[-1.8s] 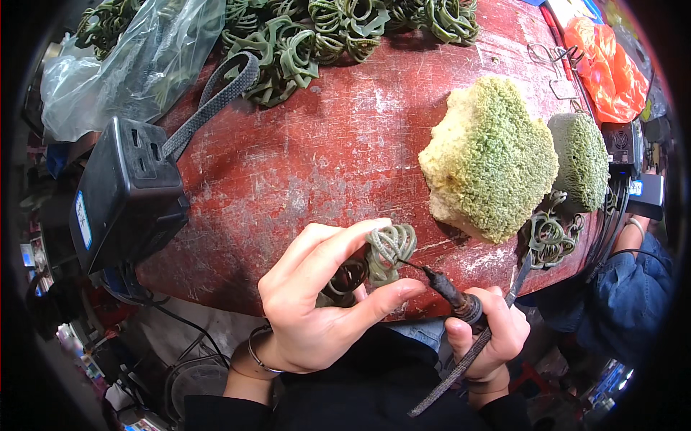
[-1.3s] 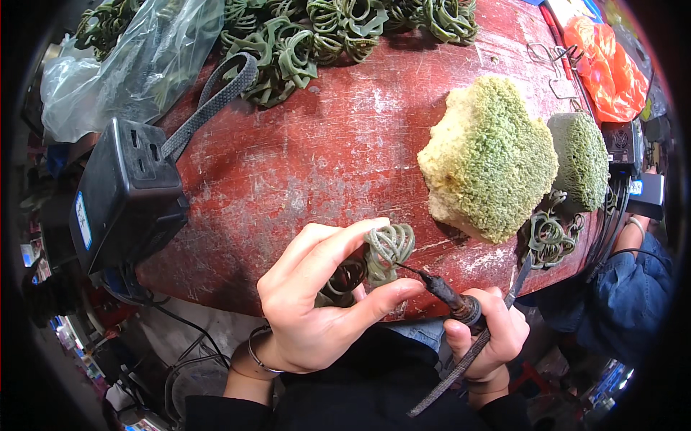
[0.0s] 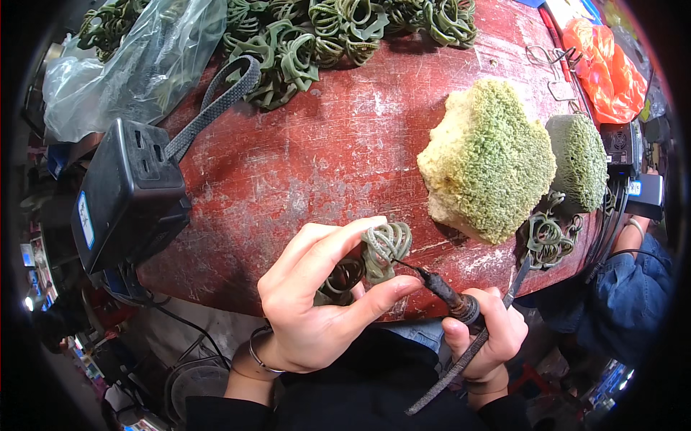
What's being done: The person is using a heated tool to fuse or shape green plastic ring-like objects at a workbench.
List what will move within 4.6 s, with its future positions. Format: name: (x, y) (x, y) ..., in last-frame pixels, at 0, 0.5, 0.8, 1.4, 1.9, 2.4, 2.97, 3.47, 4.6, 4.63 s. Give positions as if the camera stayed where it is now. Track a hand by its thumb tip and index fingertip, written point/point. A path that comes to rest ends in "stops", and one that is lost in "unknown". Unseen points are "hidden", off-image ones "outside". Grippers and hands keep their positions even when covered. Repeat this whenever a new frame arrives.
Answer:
black soldering iron: (450, 297) (517, 283) (530, 286) (460, 295) (451, 291) (467, 295) (454, 297) (456, 296) hidden hidden
long metal file: (477, 343) (500, 347) (513, 344) (482, 343) (479, 340) (485, 342) (481, 341) (481, 341) hidden hidden
right hand: (430, 320)/(463, 296) (488, 300)/(506, 281) (503, 303)/(518, 283) (433, 319)/(470, 290) stops

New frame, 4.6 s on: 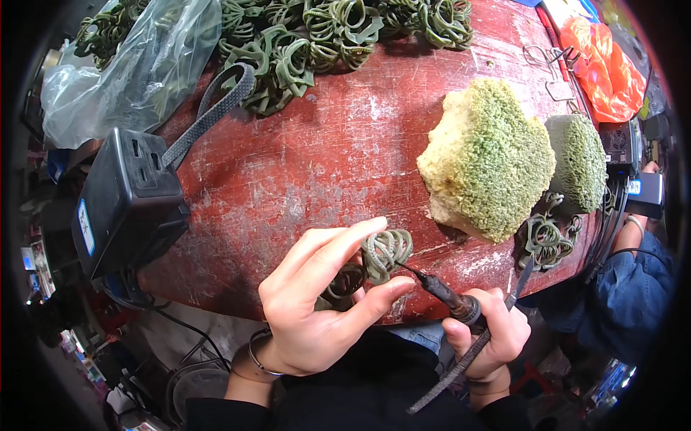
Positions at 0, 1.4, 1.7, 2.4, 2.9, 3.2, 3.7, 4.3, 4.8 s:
black soldering iron: hidden (463, 299) (454, 298) (455, 297) (456, 296) (463, 298) (454, 297) (527, 266) (466, 307)
long metal file: hidden (483, 344) (482, 344) (481, 344) (481, 344) (483, 345) (481, 344) (503, 341) (478, 350)
left hand: (418, 286)/(370, 225) (407, 283)/(370, 226) (412, 284)/(368, 229) (409, 283)/(371, 226) (409, 282)/(371, 226) (410, 285)/(370, 227) (410, 284)/(368, 226) (399, 289)/(370, 236) (400, 294)/(371, 247)

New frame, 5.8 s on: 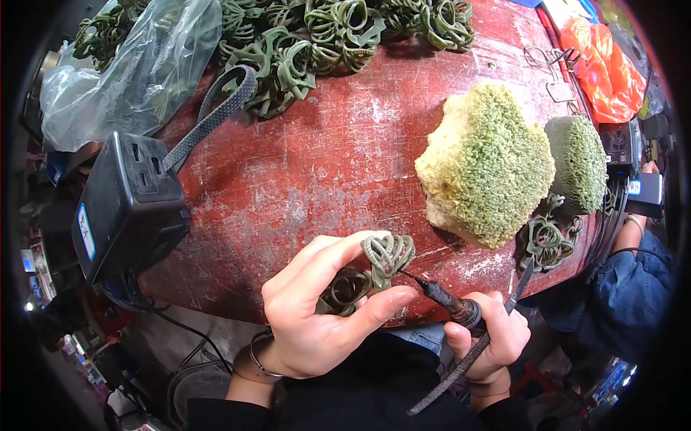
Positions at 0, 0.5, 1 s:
black soldering iron: (450, 303) (460, 303) (464, 306)

